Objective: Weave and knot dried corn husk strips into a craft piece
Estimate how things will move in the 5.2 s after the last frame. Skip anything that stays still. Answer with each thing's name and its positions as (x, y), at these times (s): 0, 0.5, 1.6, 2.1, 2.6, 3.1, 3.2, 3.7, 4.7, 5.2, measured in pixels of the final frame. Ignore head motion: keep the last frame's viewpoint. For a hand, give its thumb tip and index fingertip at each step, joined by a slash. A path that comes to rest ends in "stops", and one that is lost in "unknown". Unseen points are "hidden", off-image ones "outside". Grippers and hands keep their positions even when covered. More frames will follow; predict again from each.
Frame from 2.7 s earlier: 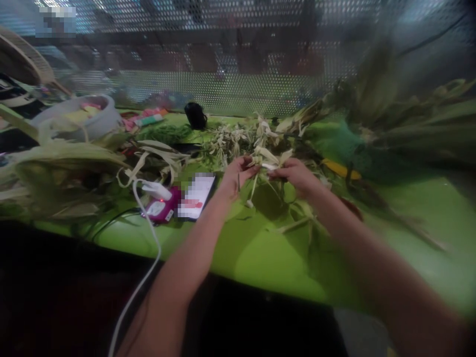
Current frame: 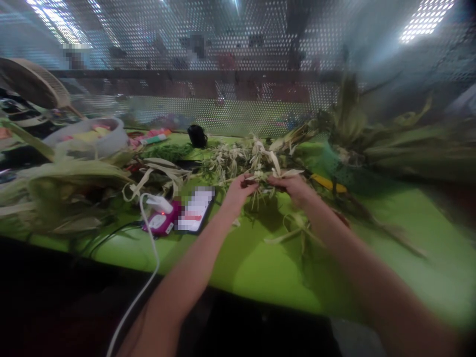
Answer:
knotted corn husk craft piece: (262, 178) (262, 177) (263, 179) (259, 173) (257, 165) (246, 153) hidden hidden hidden hidden
left hand: (260, 185)/(256, 176) (259, 183)/(252, 175) (260, 185)/(256, 175) (259, 182)/(255, 176) (260, 171)/(253, 165) (242, 137)/(230, 124) (258, 145)/(249, 129) (243, 158)/(248, 155) (242, 152)/(243, 145) (244, 132)/(243, 128)
right hand: (267, 179)/(269, 179) (271, 177)/(270, 176) (272, 178)/(272, 176) (266, 184)/(267, 180) (267, 181)/(268, 171) (284, 179)/(283, 178) (288, 172)/(287, 166) (291, 165)/(287, 161) (292, 188)/(290, 185) (291, 188)/(287, 171)

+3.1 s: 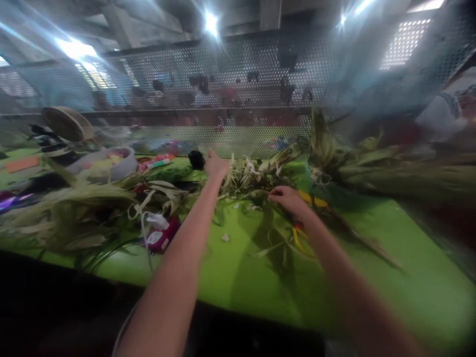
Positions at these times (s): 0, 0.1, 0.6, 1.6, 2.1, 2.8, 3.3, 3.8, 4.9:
pale layered corn husk bundle: hidden hidden hidden hidden (249, 154) (262, 160) (263, 171) (262, 174) (253, 178)
left hand: (233, 161)/(223, 151) (246, 167)/(239, 154) (235, 178)/(240, 175) (235, 173)/(236, 167) (233, 157)/(233, 154) (239, 168)/(233, 165) (265, 194)/(262, 192) (263, 193)/(260, 193) (255, 185)/(255, 188)
right hand: (270, 196)/(270, 196) (273, 190)/(273, 184) (278, 183)/(275, 179) (280, 204)/(278, 201) (277, 204)/(273, 189) (269, 179)/(270, 176) (266, 189)/(270, 187) (274, 184)/(275, 182) (259, 199)/(259, 192)

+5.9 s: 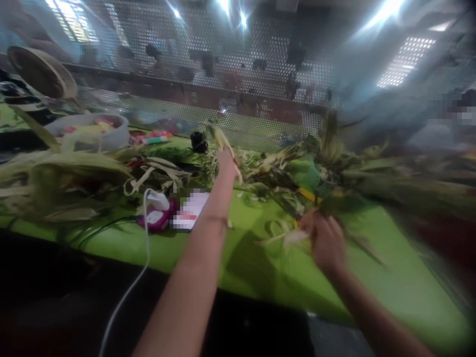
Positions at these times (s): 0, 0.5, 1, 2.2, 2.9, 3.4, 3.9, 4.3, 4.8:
long green corn husk leaf: (305, 226) (301, 187) (279, 179) (268, 180) (273, 180) (275, 182) (287, 189) (286, 179) (289, 187)
right hand: (306, 206)/(304, 223) (305, 179)/(297, 183) (289, 181)/(281, 182) (276, 190)/(276, 193) (275, 198)/(274, 196) (275, 198)/(274, 196) (279, 194)/(281, 198) (288, 188)/(289, 187) (281, 191)/(281, 188)

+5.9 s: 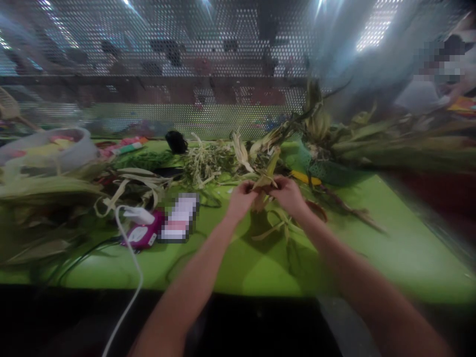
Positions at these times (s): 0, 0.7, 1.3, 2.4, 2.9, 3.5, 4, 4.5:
long green corn husk leaf: (268, 178) (270, 178) hidden (265, 178) (300, 169) (301, 165) (270, 170) (272, 173)
narrow corn husk strip: hidden hidden hidden hidden (191, 175) (151, 166) hidden hidden
left hand: (261, 189)/(259, 189) (259, 192)/(261, 189) (178, 158)/(179, 165) (260, 185)/(257, 187) (187, 168)/(185, 173) (168, 170)/(167, 175) (264, 186)/(260, 186) (260, 186)/(259, 188)

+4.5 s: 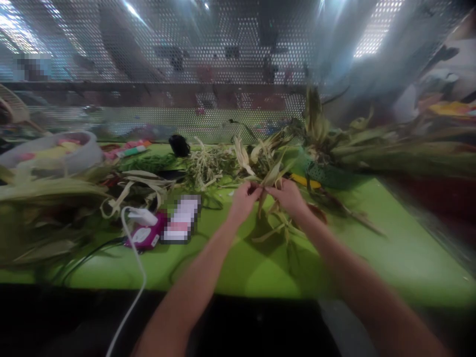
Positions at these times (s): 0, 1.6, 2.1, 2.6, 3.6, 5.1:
long green corn husk leaf: (272, 177) (283, 179) (292, 182) (282, 176) (255, 186) (252, 181)
left hand: (261, 189)/(259, 191) (237, 169)/(234, 172) unknown
right hand: (265, 188)/(265, 189) (277, 183)/(278, 184) (284, 178)/(291, 182) (272, 183)/(272, 183) (262, 201)/(258, 197) (265, 191)/(267, 188)

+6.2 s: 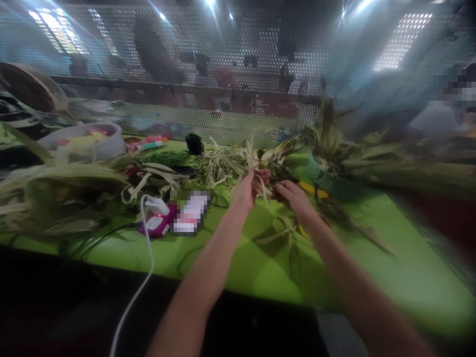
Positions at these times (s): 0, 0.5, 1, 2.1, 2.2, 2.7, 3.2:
long green corn husk leaf: (258, 181) (258, 176) (261, 172) (260, 179) (258, 172) (264, 169) (294, 181)
left hand: (255, 167)/(258, 172) (269, 173)/(277, 180) (277, 177)/(277, 185) (260, 168)/(265, 180) (271, 173)/(273, 182) (276, 178)/(276, 189) (283, 197)/(280, 197)
right hand: (275, 187)/(275, 190) (270, 193)/(272, 197) (267, 193)/(272, 201) (261, 197)/(268, 205) (264, 193)/(271, 202) (264, 197)/(267, 200) (298, 176)/(296, 176)

